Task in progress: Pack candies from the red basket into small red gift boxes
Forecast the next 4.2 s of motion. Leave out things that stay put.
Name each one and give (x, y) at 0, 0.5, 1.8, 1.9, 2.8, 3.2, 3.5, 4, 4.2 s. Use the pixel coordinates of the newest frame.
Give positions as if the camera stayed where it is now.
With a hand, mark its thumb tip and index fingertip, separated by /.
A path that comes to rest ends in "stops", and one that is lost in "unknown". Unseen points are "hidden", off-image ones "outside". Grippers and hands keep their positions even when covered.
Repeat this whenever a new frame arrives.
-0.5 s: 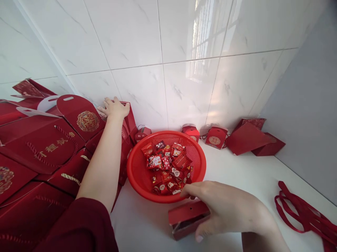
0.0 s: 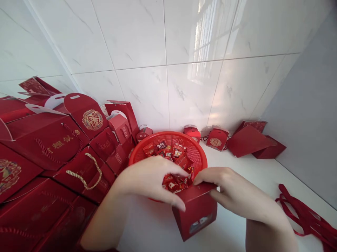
red gift box with window: (196, 211) (155, 193) (61, 95) stops
red double-happiness gift box: (145, 134) (145, 134) (145, 134) (145, 134) (145, 134) (144, 138) (149, 133) (166, 146) (161, 154)
left hand: (186, 206)/(189, 179) (143, 160)/(137, 176) (136, 163)/(138, 173) (138, 164)/(137, 176) (140, 165)/(141, 176) (137, 166)/(139, 175) (133, 161)/(135, 169) (148, 169)/(139, 142) (156, 182)/(144, 142)
right hand: (217, 190)/(198, 195) (174, 192)/(168, 164) unknown

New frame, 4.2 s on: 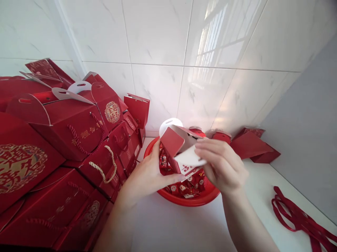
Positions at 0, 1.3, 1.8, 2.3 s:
red double-happiness gift box: (180, 149) (217, 188) hidden outside
left hand: (182, 175)/(167, 135) (203, 214)/(186, 143) outside/(185, 159) outside/(174, 168)
right hand: (201, 157)/(193, 152) (228, 188)/(243, 153) (245, 245)/(238, 175) (223, 242)/(205, 213)

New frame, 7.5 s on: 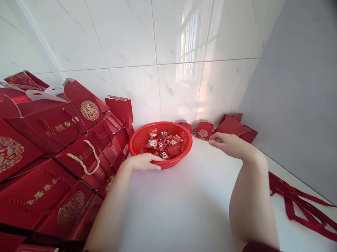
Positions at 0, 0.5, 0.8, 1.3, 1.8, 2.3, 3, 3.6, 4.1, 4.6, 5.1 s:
small red gift box with cord handles: (184, 127) (184, 127) (184, 127) (203, 147) (178, 209) (174, 208) (172, 206) (173, 203) (172, 202) (174, 205) (178, 198)
left hand: (161, 169)/(168, 162) (155, 170)/(164, 165) (157, 169)/(164, 163) (165, 166)/(171, 157) (173, 163)/(177, 165) (164, 178)/(166, 177) (172, 182)/(162, 193) (170, 180)/(166, 188) (168, 180)/(162, 188) (177, 193)/(173, 184) (184, 190)/(170, 194)
right hand: (211, 141)/(212, 143) (203, 138)/(203, 134) (188, 127)/(189, 119) (206, 135)/(205, 134) (199, 195)/(197, 201) (185, 204)/(184, 206) (192, 214)/(188, 214) (177, 205)/(192, 210) (190, 186)/(202, 191) (184, 189)/(189, 193) (190, 185)/(197, 193)

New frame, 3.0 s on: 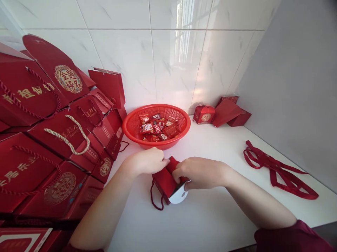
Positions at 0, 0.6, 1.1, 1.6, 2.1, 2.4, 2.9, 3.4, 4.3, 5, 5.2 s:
small red gift box with cord handles: (170, 181) (170, 178) (169, 178) (170, 182) (175, 175) (175, 167) (172, 173) (169, 173) stops
left hand: (168, 160)/(159, 171) (166, 159)/(163, 167) (165, 159)/(159, 167) (174, 171)/(169, 163) (182, 166)/(167, 170) (160, 165)/(150, 165) (161, 163)/(167, 154) (153, 129)/(154, 129) (151, 130)/(150, 133) (150, 129)/(149, 132) (151, 127)/(151, 126)
right hand: (189, 188)/(185, 187) (175, 180)/(189, 184) (187, 162)/(199, 167) (181, 167)/(185, 171) (187, 162)/(192, 169) (193, 159)/(193, 165) (183, 164)/(191, 173) (180, 142)/(190, 151) (164, 146)/(153, 145) (163, 126)/(160, 118) (164, 121)/(166, 116)

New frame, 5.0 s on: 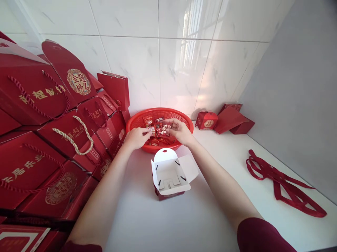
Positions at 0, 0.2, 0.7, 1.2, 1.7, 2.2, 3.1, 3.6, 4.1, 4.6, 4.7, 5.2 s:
dark red candy packet with white emblem: (166, 130) (167, 126) (157, 132) (165, 137) (167, 146) (166, 142) (164, 186) (160, 182) stops
left hand: (153, 132)/(152, 135) (154, 130)/(154, 129) (159, 125)/(161, 127) (165, 137)/(164, 136) (167, 157)/(164, 159) (165, 155)/(158, 155) (149, 166)/(144, 171) (154, 134)/(150, 138) (155, 136)/(151, 142) (155, 135)/(152, 140) (155, 135)/(152, 139) (168, 134)/(162, 141)
right hand: (166, 130)/(164, 122) (167, 125)/(169, 121) (162, 148)/(156, 143) (168, 144)/(175, 142) (171, 142)/(173, 149) (173, 138)/(178, 144) (171, 186)/(171, 190) (172, 151)/(167, 154) (159, 130)/(158, 128) (163, 138)/(162, 135) (162, 129)/(161, 128) (166, 136)/(168, 136)

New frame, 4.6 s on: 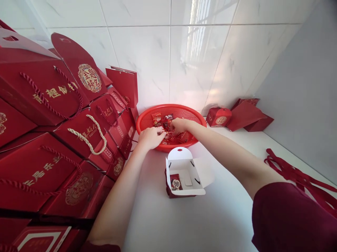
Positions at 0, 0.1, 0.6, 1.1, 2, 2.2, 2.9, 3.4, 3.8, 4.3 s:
red polka-dot candy packet: (170, 129) (171, 125) (188, 133) (205, 159) (199, 167) (204, 172) (198, 168) (199, 153) (197, 161) hidden
left hand: (167, 132)/(163, 137) (166, 132)/(163, 136) (187, 132)/(179, 139) (197, 146)/(185, 159) (195, 146)/(183, 163) (199, 160)/(188, 171) (189, 168)/(174, 167) (191, 154)/(178, 160) (183, 159)/(181, 158) unknown
right hand: (173, 135)/(172, 131) (173, 126)/(172, 124) (185, 135)/(184, 134) (194, 154)/(192, 163) (192, 163)/(192, 171) (195, 166)/(195, 173) (197, 167)/(191, 174) (193, 157)/(190, 154) (196, 162)/(193, 162) unknown

